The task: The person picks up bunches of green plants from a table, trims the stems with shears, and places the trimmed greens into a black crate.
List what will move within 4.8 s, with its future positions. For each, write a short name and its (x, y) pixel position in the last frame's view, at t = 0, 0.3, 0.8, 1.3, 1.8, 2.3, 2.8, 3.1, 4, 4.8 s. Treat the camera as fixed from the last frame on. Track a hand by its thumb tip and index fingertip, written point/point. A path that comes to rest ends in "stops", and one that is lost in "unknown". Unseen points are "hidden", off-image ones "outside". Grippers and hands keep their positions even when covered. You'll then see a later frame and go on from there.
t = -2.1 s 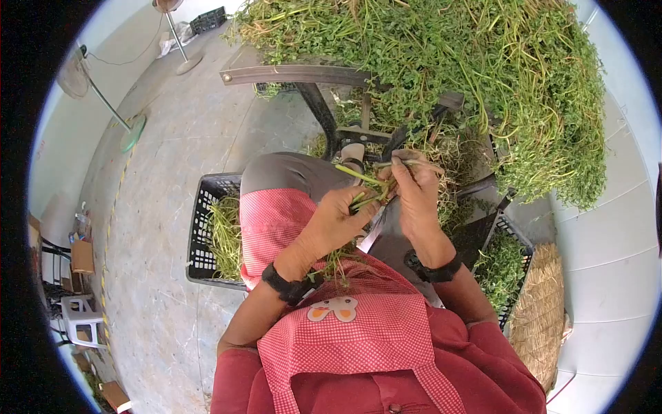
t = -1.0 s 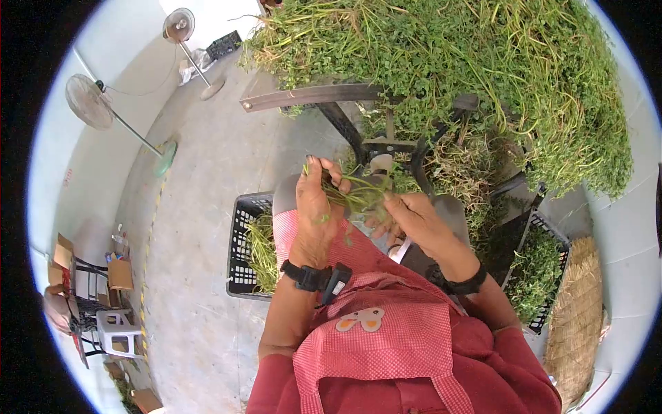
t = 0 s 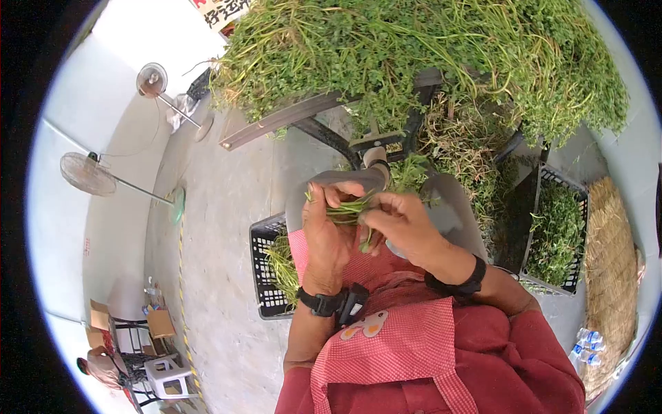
bunch of green stems: (352, 209) (382, 194) (450, 181) (410, 177) (402, 175) (389, 177) (391, 167) (378, 185) (373, 187) (369, 189)
left hand: (308, 186)/(332, 205) (327, 164)/(349, 183) (388, 113)/(409, 153) (364, 130)/(378, 161) (349, 134)/(365, 160) (350, 137)/(367, 159) (362, 134)/(370, 162) (307, 138)/(325, 162) (307, 156)/(329, 171) (297, 164)/(313, 181)
right hand: (365, 215)/(364, 222) (438, 187)/(431, 195) (483, 139)/(472, 133) (424, 162)/(423, 162) (481, 127)/(465, 126) (409, 187)/(407, 174) (401, 167)/(406, 165) (469, 127)/(466, 138) (414, 171)/(409, 157) (439, 137)/(449, 142)

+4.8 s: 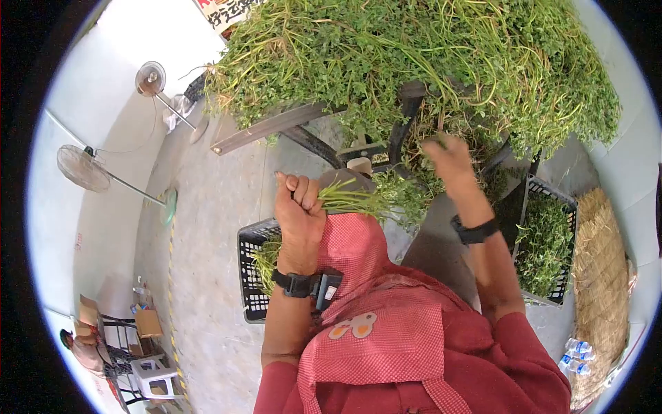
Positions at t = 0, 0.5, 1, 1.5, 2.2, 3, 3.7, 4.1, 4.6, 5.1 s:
bunch of green stems: (346, 198) (347, 195) (345, 196) (346, 202) (348, 201) (346, 215) (331, 212) (314, 210) (321, 217) (329, 229)
left hand: (278, 171)/(293, 188) (281, 166)/(300, 182) (281, 168)/(300, 183) (279, 172)/(295, 190) (277, 172)/(294, 192) (285, 170)/(288, 206) (310, 171)/(319, 193) (282, 177)/(295, 194) (289, 178)/(302, 199) (280, 181)/(288, 200)
right hand: (419, 148)/(430, 153) (379, 201)/(378, 180) (369, 221)/(368, 216) (400, 190)/(397, 201) (362, 216)/(375, 211) (528, 188)/(540, 173) (345, 227)/(349, 222) (346, 228)/(342, 210) (362, 203)/(366, 198) (381, 197)/(371, 190)

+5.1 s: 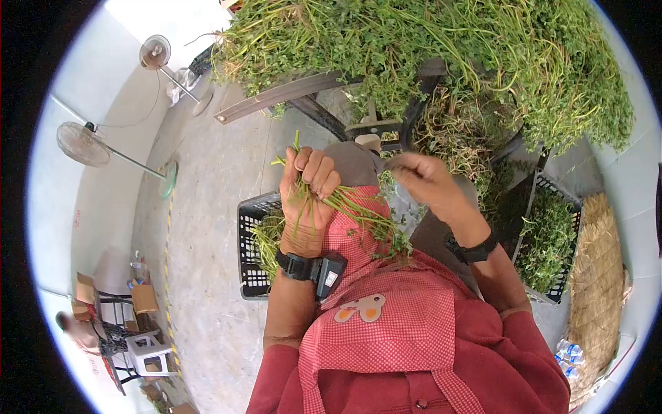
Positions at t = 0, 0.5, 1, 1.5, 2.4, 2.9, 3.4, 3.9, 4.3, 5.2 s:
bunch of green stems: (339, 203) (347, 204) (335, 182) (336, 183) (330, 184) (336, 183) (335, 185) (334, 180) (333, 183) (335, 185)
left hand: (289, 148)/(297, 169) (298, 146)/(308, 170) (272, 143)/(283, 159) (278, 143)/(290, 161) (266, 151)/(279, 173) (264, 150)/(281, 174) (267, 152)/(282, 177) (271, 147)/(281, 171) stops
right hand: (396, 172)/(386, 165) (376, 182)/(379, 178) (407, 164)/(395, 162) (374, 160)/(381, 158) (373, 230)/(373, 223) (398, 197)/(398, 185) (386, 197)/(390, 188) (416, 165)/(408, 166) (367, 191)/(364, 181) (370, 198)/(371, 200)

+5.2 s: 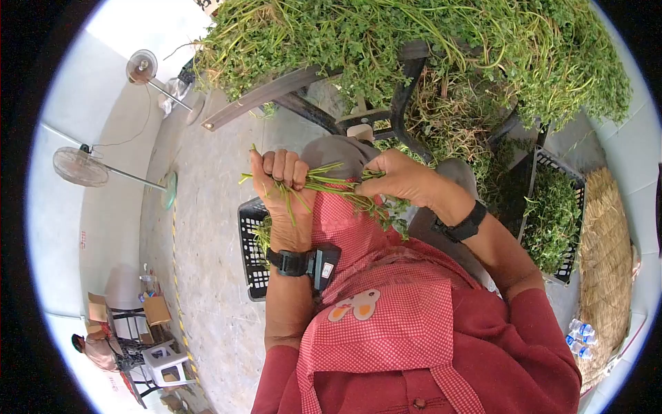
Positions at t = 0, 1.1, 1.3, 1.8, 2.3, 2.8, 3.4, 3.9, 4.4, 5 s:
bunch of green stems: (321, 182) (321, 180) (321, 181) (320, 180) (318, 180) (316, 179) (317, 182) (279, 182) (304, 185) (321, 196)
handful of leafy tops: hidden hidden hidden hidden hidden hidden (421, 242) (576, 252) (382, 198) (366, 192)
left hand: (249, 150)/(268, 175) (251, 150)/(267, 177) (251, 151)/(267, 176) (251, 152)/(265, 179) (247, 153)/(265, 175) (248, 152)/(268, 172) (266, 142)/(277, 173) (231, 151)/(252, 178) (269, 148)/(283, 178) (289, 148)/(305, 184)
right hand: (357, 192)/(359, 193) (380, 184)/(384, 173) (374, 187)/(378, 179) (422, 142)/(423, 147) (363, 214)/(368, 199) (371, 205)/(376, 195) (388, 206)/(406, 227) (623, 204)/(591, 240) (352, 185)/(352, 191) (340, 192)/(336, 172)

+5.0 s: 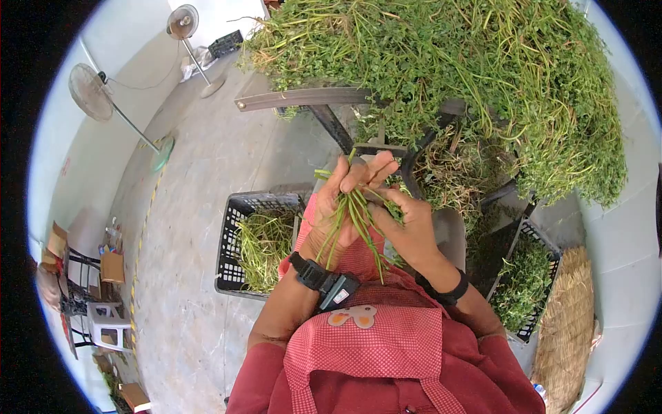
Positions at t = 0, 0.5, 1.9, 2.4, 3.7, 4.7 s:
bunch of green stems: (354, 207) (357, 212) (373, 207) (372, 205) (384, 214) (370, 215)
left hand: (339, 155)/(346, 191) (348, 159)/(353, 191) (359, 164)/(376, 169) (364, 167)/(380, 180) (380, 176)/(395, 196) (367, 178)/(387, 173)
right hand: (372, 209)/(371, 190) (370, 220)/(375, 197) (473, 205)/(471, 195) (378, 218)/(381, 194) (397, 205)/(400, 207) (493, 209)/(483, 206)

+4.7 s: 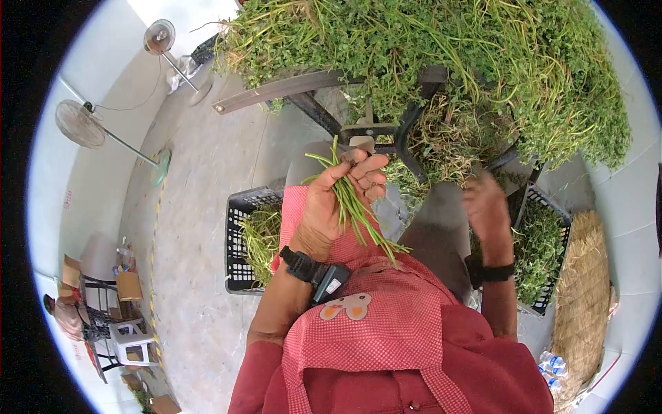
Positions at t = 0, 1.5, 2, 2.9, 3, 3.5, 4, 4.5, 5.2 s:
bunch of green stems: (350, 202) (206, 187) hidden hidden hidden hidden hidden hidden hidden
long curved leafy plant: hidden hidden hidden (498, 18) (497, 14) (396, 61) (388, 80) (374, 135) (375, 181)
left hand: (342, 163)/(362, 155) (198, 163)/(205, 159) (222, 105)/(222, 100) (380, 95)/(389, 95) (387, 101)/(395, 99) (393, 91)/(369, 51) (338, 81)/(349, 87) (357, 116)/(378, 129) (381, 206)/(388, 202)
right hand: (490, 179)/(478, 177) (544, 186)/(544, 168) (448, 34)/(451, 29) outside outside (433, 39)/(427, 33) (421, 80)/(405, 73) (375, 206)/(362, 186) (410, 151)/(383, 159)

